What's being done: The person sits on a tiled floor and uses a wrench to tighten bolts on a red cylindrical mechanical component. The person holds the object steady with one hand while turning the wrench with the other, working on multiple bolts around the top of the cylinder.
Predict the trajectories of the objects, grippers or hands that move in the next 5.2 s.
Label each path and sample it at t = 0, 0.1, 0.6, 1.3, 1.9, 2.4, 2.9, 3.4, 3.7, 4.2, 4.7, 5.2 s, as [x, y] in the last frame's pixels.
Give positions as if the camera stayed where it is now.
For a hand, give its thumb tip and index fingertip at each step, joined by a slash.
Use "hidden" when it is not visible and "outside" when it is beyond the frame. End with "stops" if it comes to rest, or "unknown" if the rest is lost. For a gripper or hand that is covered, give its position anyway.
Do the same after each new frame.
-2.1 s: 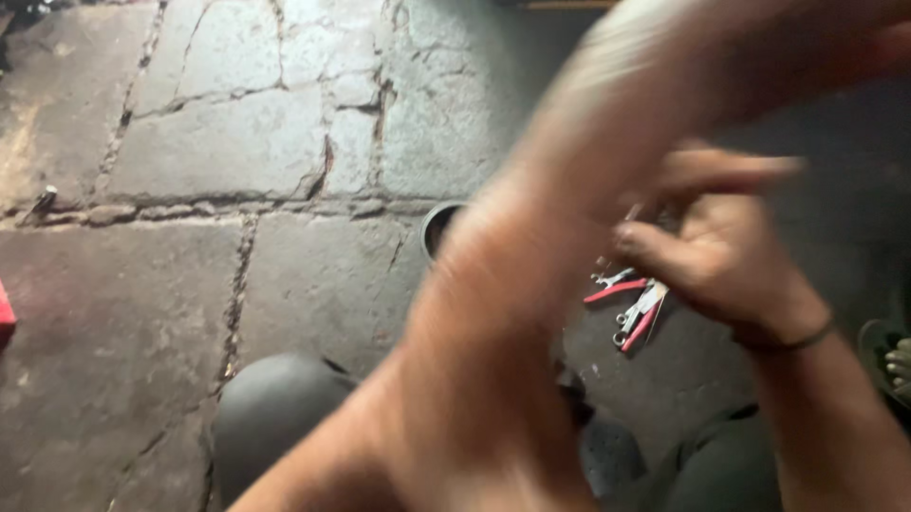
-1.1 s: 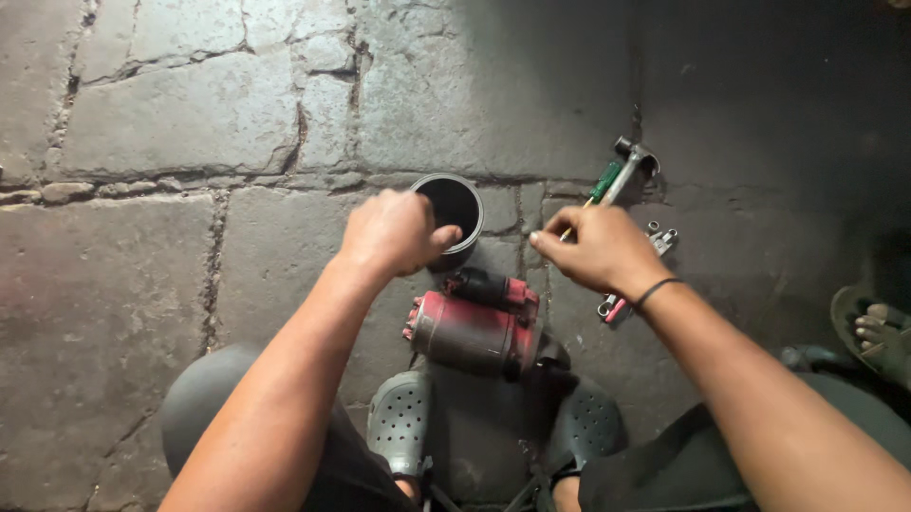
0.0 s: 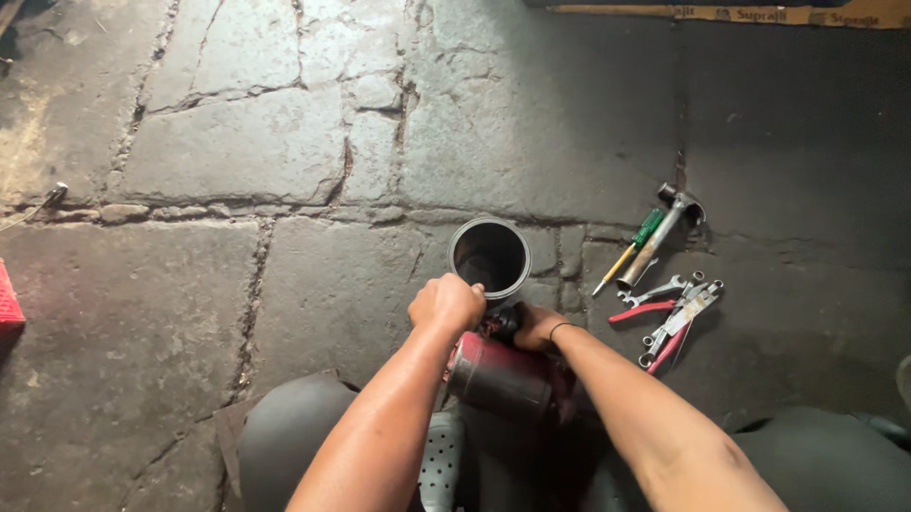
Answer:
red starter motor: [505, 373] [505, 377] [502, 410] [490, 417] [517, 413] [503, 243] [518, 244] [505, 261] [509, 263] [507, 264] [514, 267] [507, 277]
dark hollow metal cylinder: [490, 262] [488, 265] [494, 269] [476, 308] [476, 308] [476, 308] [476, 308] [476, 308] [476, 308] hidden hidden hidden
left hand: [479, 287]/[456, 294] [475, 285]/[458, 294] [476, 279]/[478, 292] [447, 291]/[428, 323] [443, 258]/[494, 319] [471, 59]/[539, 145] [542, 112]/[553, 148] [518, 173]/[539, 184] [491, 185]/[506, 198] [504, 185]/[515, 192] [504, 204]/[517, 212] [527, 228]/[538, 222]
right hand: [515, 338]/[519, 316] [515, 347]/[518, 331] [499, 408]/[505, 357] [501, 437]/[522, 390] [551, 434]/[562, 348] [549, 311]/[593, 252] [543, 329]/[578, 262] [523, 332]/[564, 247] [554, 326]/[543, 233] [575, 316]/[586, 242] [588, 289]/[580, 230] [586, 293]/[579, 225]

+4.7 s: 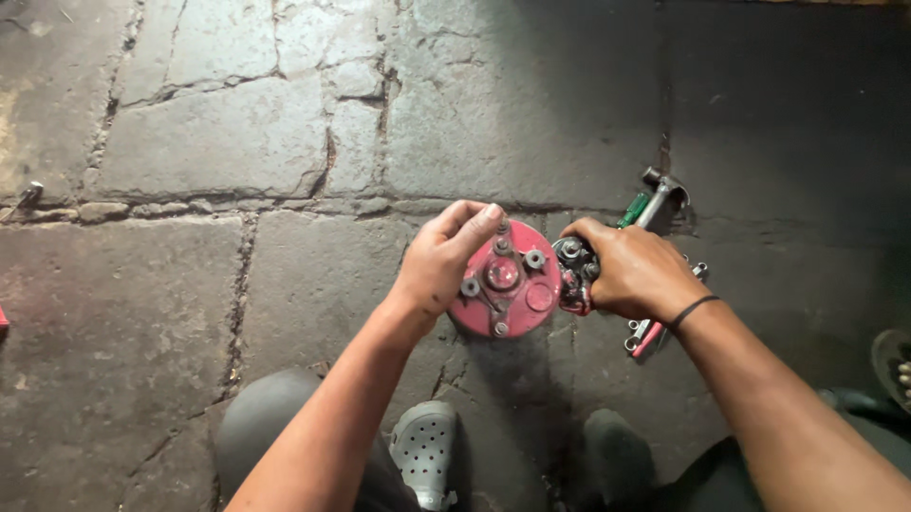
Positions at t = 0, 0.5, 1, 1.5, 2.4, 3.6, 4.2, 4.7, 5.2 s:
red starter motor: [508, 280] [510, 286] [513, 282] [519, 288] [509, 286] [505, 262] [504, 249] [503, 260] [498, 258]
long silver ring wrench: [671, 316] [671, 316] [671, 316] [671, 316] [663, 318] [644, 184] [595, 205] [588, 241] [594, 268]
left hand: [495, 212]/[507, 219] [518, 237]/[528, 229] [507, 228]/[517, 222] [522, 218]/[517, 213] [511, 214]/[513, 212] [500, 225]/[488, 187] [514, 228]/[466, 190] [519, 234]/[485, 187] [503, 180]/[506, 189]
right hand: [578, 295]/[569, 236] [577, 298]/[568, 230] [584, 272]/[567, 221] [631, 307]/[629, 299] [624, 346]/[636, 345] [613, 248]/[579, 239] [594, 240]/[569, 234] [575, 233]/[564, 214] [562, 236]/[557, 231]

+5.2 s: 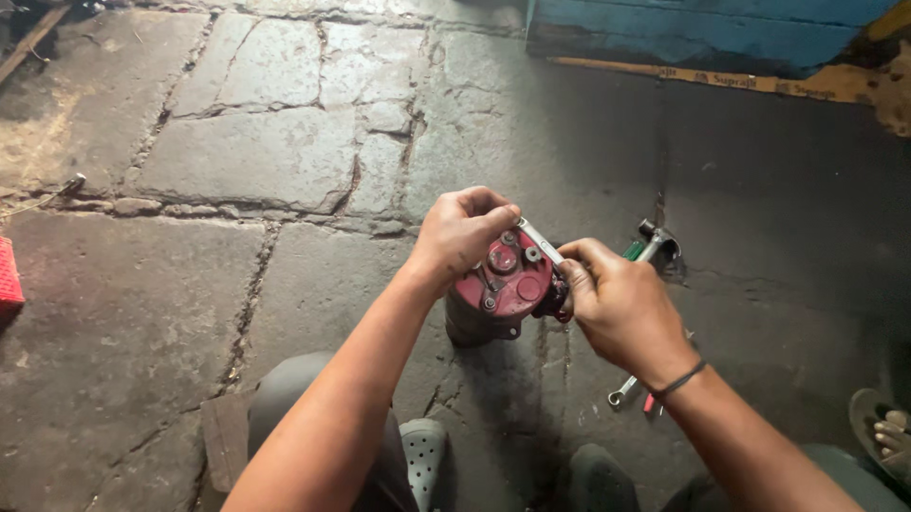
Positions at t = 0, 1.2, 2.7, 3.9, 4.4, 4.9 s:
red starter motor: [503, 279] [507, 282] [512, 273] [525, 267] stops
long silver ring wrench: [591, 282] [615, 249] [593, 258] [619, 241] [629, 233] [592, 275]
left hand: [513, 208]/[514, 218] [512, 217]/[516, 217] [528, 295]/[494, 214] [547, 290]/[518, 212] [546, 286]/[523, 182] [547, 282]/[518, 197]
right hand: [563, 260]/[559, 257] [561, 239]/[581, 246] [544, 249]/[559, 258] [578, 256]/[581, 232] [577, 230]/[588, 226] [581, 283]/[584, 259]

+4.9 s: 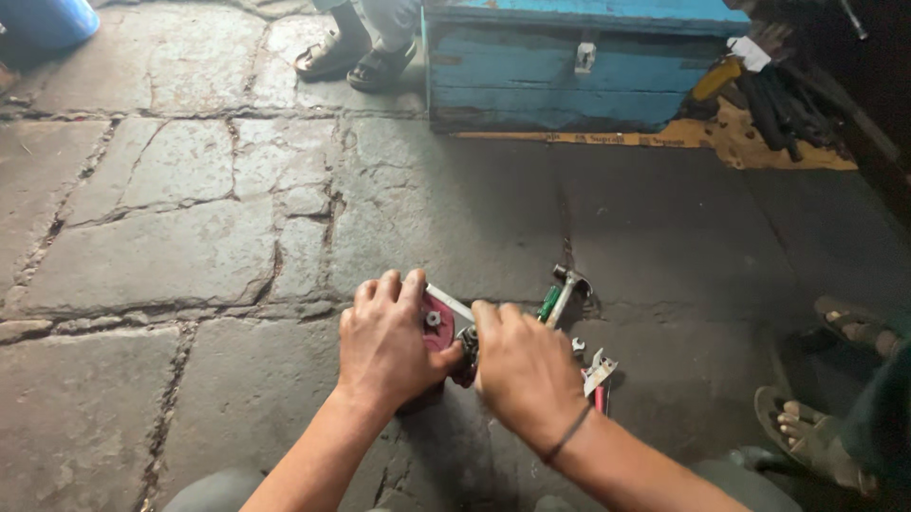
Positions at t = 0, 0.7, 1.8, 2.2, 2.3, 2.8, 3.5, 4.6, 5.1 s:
long silver ring wrench: [491, 334] [513, 290] [515, 309] [515, 291] [512, 303] [502, 326] [514, 301] [511, 306] [508, 282]
left hand: [455, 346]/[415, 270] [456, 353]/[418, 273] [461, 348]/[426, 270] [458, 348]/[426, 253] [458, 347]/[428, 257] [460, 343]/[426, 262] [460, 341]/[429, 265] [462, 345]/[427, 267] [457, 337]/[420, 276]
right hand: [483, 343]/[483, 320] [476, 304]/[494, 297] [495, 328]/[498, 305] [501, 298]/[506, 287] [497, 309]/[503, 298] [496, 337]/[483, 307] [483, 305]/[494, 294] [536, 321]/[501, 298] [526, 303]/[498, 276]

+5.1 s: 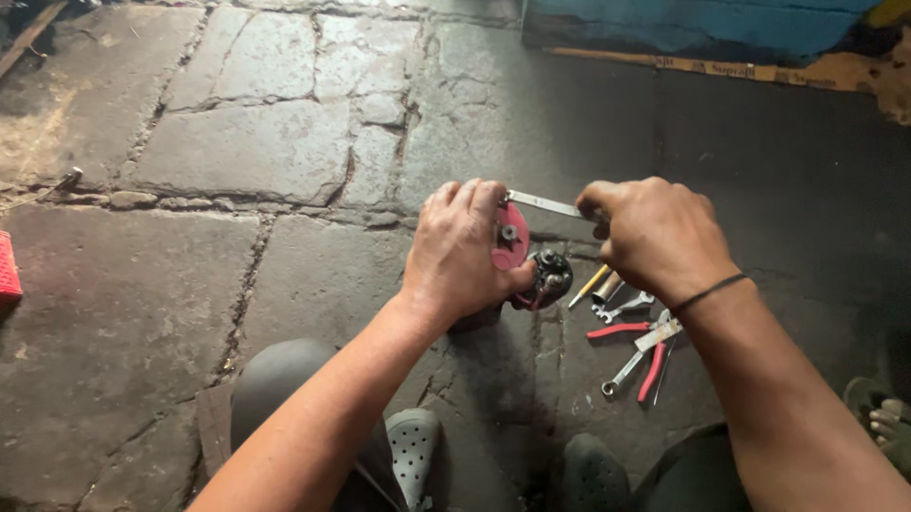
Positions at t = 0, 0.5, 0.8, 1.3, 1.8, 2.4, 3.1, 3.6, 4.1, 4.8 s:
long silver ring wrench: [594, 213] [589, 188] [606, 169] [604, 201] [571, 264] [604, 188] [593, 175] [583, 238] [576, 259] [601, 199]
right hand: [611, 239]/[583, 205] [608, 197]/[580, 185] [608, 185]/[585, 172] [602, 213]/[583, 195] [562, 269]/[570, 243] [595, 195]/[582, 186] [596, 179]/[581, 172] [574, 244]/[567, 223] [567, 254]/[564, 231] [589, 208]/[577, 192]

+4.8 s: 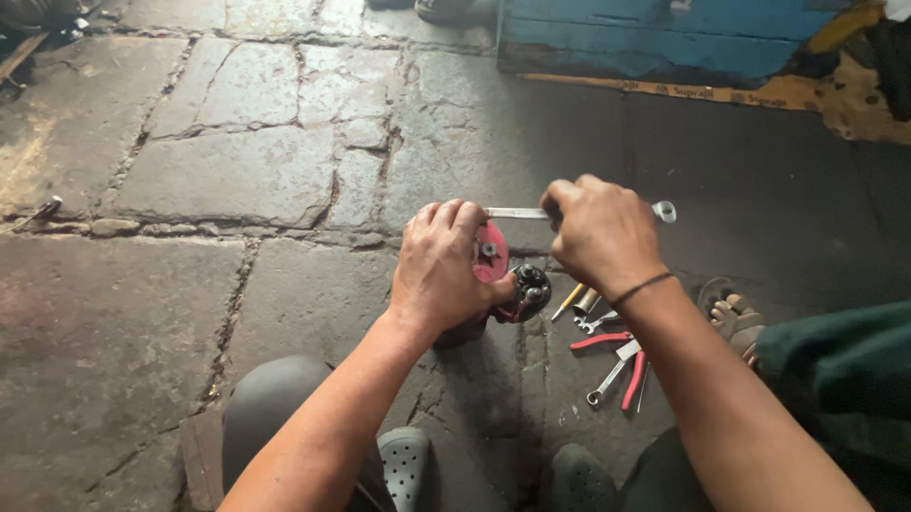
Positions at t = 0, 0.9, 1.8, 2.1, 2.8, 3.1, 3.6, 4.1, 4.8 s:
red starter motor: [490, 265] [466, 267] [467, 259] [468, 257] [477, 268] [473, 269] [470, 277] [463, 266] [464, 255]
long silver ring wrench: [572, 213] [534, 312] [529, 302] [532, 302] [548, 309] [546, 307] [544, 280] [538, 281] [536, 312]
left hand: [509, 276]/[482, 214] [429, 199]/[437, 211] [435, 198]/[444, 211] [447, 204]/[445, 211] [529, 262]/[478, 209] [516, 250]/[485, 216] [521, 251]/[494, 223] [485, 229]/[477, 213] [471, 245]/[462, 208]
right hand: [562, 222]/[550, 207] [508, 313]/[514, 299] [490, 299]/[500, 291] [489, 300]/[503, 300] [490, 304]/[513, 299] [485, 312]/[511, 300] [503, 304]/[524, 285] [484, 274]/[507, 281] [491, 286]/[500, 297]

